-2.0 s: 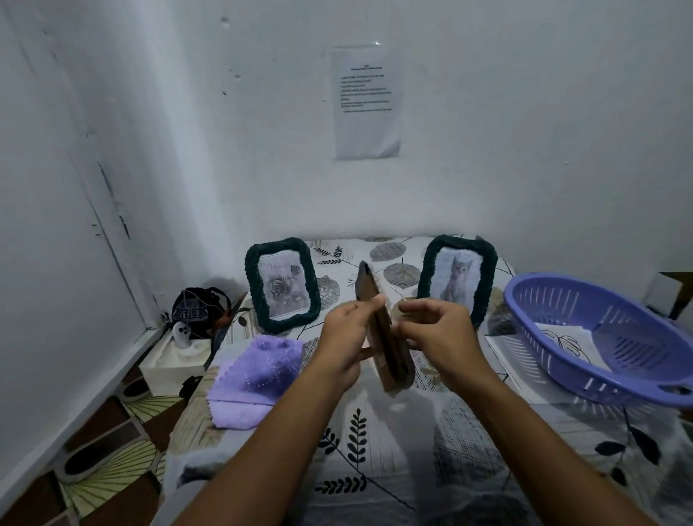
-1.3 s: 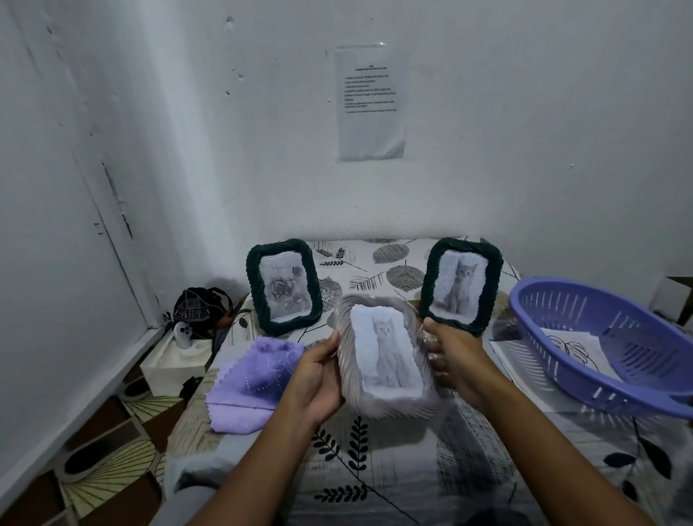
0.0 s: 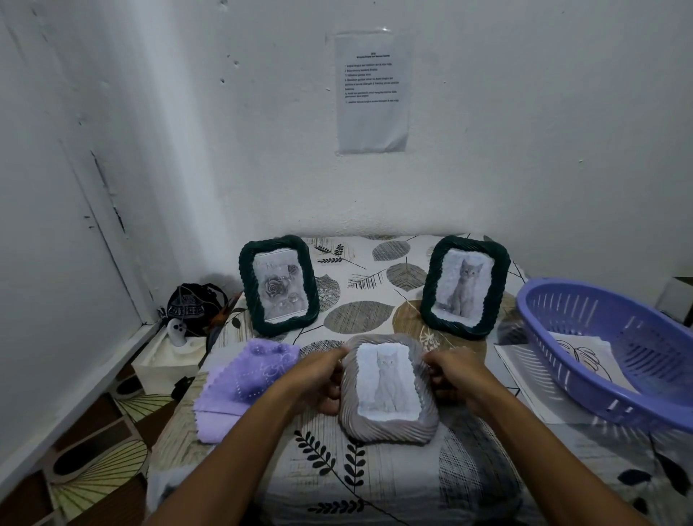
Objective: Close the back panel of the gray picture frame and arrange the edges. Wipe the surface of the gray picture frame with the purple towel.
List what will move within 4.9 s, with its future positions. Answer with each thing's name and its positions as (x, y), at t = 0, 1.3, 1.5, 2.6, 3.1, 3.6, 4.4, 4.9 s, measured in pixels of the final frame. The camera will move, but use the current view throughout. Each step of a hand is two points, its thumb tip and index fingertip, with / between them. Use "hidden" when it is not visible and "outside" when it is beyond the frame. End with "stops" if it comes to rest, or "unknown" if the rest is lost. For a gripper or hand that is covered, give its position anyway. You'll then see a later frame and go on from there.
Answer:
purple towel: (244, 388) (244, 388) (244, 388) (232, 398) (238, 399) (242, 397) (421, 322) (390, 358)
left hand: (349, 344)/(351, 367) (233, 420)/(221, 362) (226, 449)/(203, 374) (226, 453)/(204, 375) (228, 453)/(207, 377) (229, 451)/(205, 377) (360, 441)/(342, 357) (363, 437)/(350, 359)
right hand: (422, 358)/(423, 369) (309, 364)/(303, 370) (295, 369)/(295, 375) (242, 362)/(244, 371) (249, 357)/(250, 369) (253, 383)/(249, 367) (419, 325)/(414, 326) (368, 372)/(368, 350)

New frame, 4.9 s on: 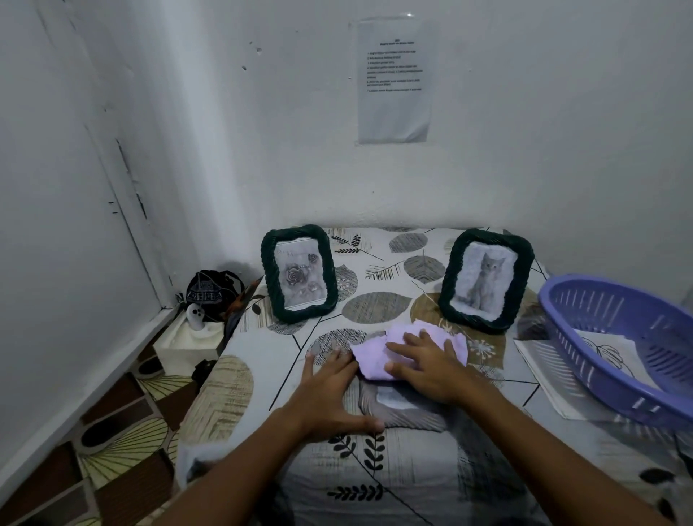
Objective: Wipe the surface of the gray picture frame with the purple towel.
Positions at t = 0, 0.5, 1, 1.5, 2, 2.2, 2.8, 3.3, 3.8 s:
purple towel: (409, 349) (409, 355) (409, 369) (415, 371) (418, 373) (418, 377) (428, 372) (420, 360) (436, 365)
right hand: (388, 361)/(386, 340) (380, 369)/(406, 331) (397, 370)/(404, 335) (400, 383)/(388, 355) (393, 358)/(410, 334) (395, 368)/(399, 337) (394, 379)/(387, 352) (382, 358)/(373, 338) (398, 355)/(394, 339)

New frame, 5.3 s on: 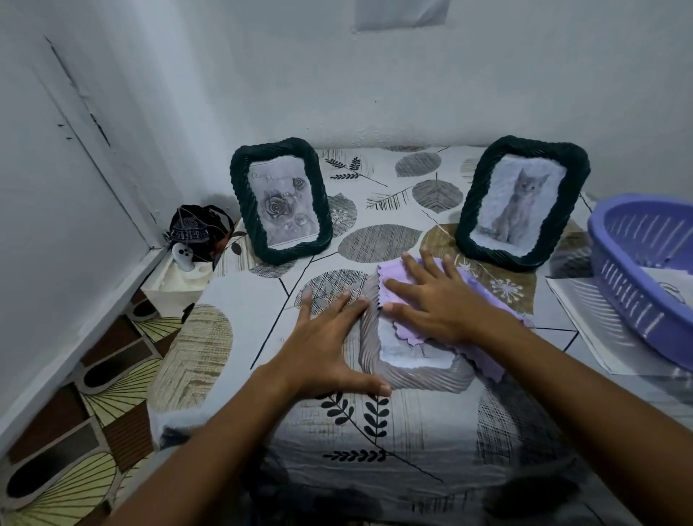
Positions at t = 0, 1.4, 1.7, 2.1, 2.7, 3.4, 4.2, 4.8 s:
purple towel: (442, 309) (447, 348) (448, 353) (451, 356) (445, 331) (478, 351) (461, 357) (495, 370)
right hand: (386, 307)/(382, 276) (409, 374)/(377, 347) (405, 377)/(374, 347) (404, 374)/(373, 354) (393, 331)/(377, 298) (444, 365)/(420, 357) (406, 379)/(384, 358) (454, 374)/(431, 361)

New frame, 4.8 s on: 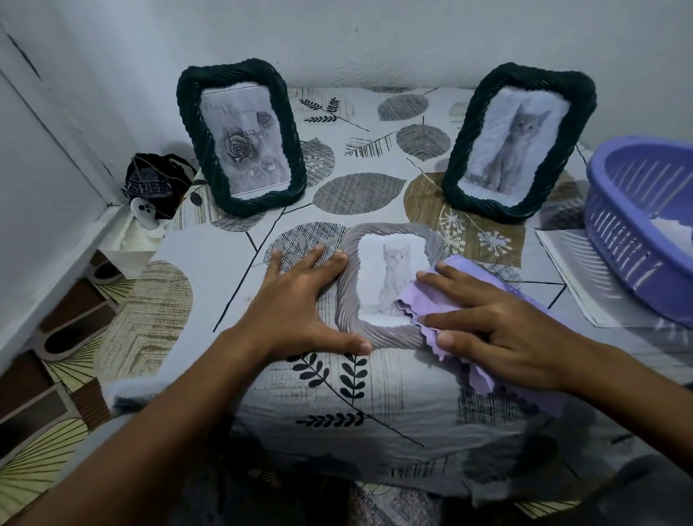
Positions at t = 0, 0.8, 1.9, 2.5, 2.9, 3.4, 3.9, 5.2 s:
purple towel: (482, 325) (484, 298) (469, 277) (449, 286) (469, 275) (472, 282) (457, 297) (432, 266)
right hand: (438, 331)/(413, 318) (436, 312)/(424, 290) (418, 296)/(393, 269) (394, 322)/(367, 288) (413, 284)/(396, 256) (427, 290)/(403, 265) (405, 313)/(384, 294) (365, 274)/(375, 227)

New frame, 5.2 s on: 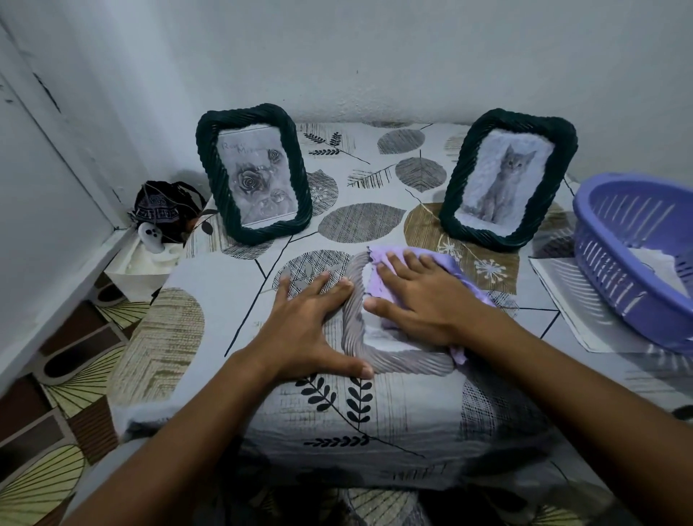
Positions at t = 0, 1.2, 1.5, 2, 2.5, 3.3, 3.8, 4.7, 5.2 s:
purple towel: (431, 293) (433, 304) (448, 342) (447, 337) (430, 320) (413, 310) (411, 295) (431, 312) (409, 291)
right hand: (369, 301)/(377, 255) (374, 326)/(356, 295) (399, 328)/(380, 306) (434, 306)/(455, 294) (429, 271)/(442, 271) (415, 311)/(394, 266) (399, 341)/(379, 283) (430, 327)/(407, 313) (391, 308)/(371, 280)

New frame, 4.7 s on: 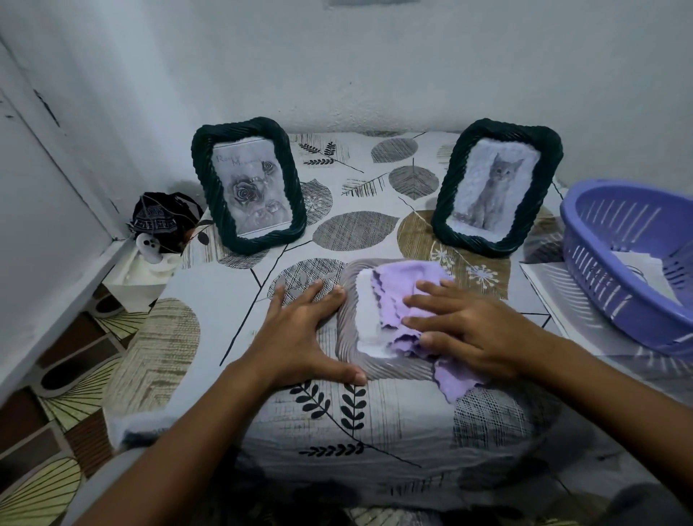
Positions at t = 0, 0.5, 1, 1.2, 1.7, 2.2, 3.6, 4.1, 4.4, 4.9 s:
purple towel: (422, 318) (401, 298) (437, 316) (430, 290) (408, 333) (430, 343) (234, 295) (201, 338) (201, 340) (200, 333)
left hand: (372, 388)/(349, 279) (373, 386)/(346, 276) (371, 387)/(348, 278) (370, 385)/(347, 277) (374, 386)/(348, 279) (370, 390)/(347, 278) (214, 264)/(241, 271) (198, 315)/(185, 312) (201, 298)/(166, 279) (335, 290)/(334, 273)
right hand: (420, 333)/(400, 320) (382, 315)/(363, 287) (411, 318)/(410, 317) (399, 293)/(394, 271) (389, 351)/(368, 330) (437, 295)/(445, 272) (263, 274)/(264, 243) (240, 317)/(248, 307) (274, 306)/(284, 305) (443, 289)/(439, 299)

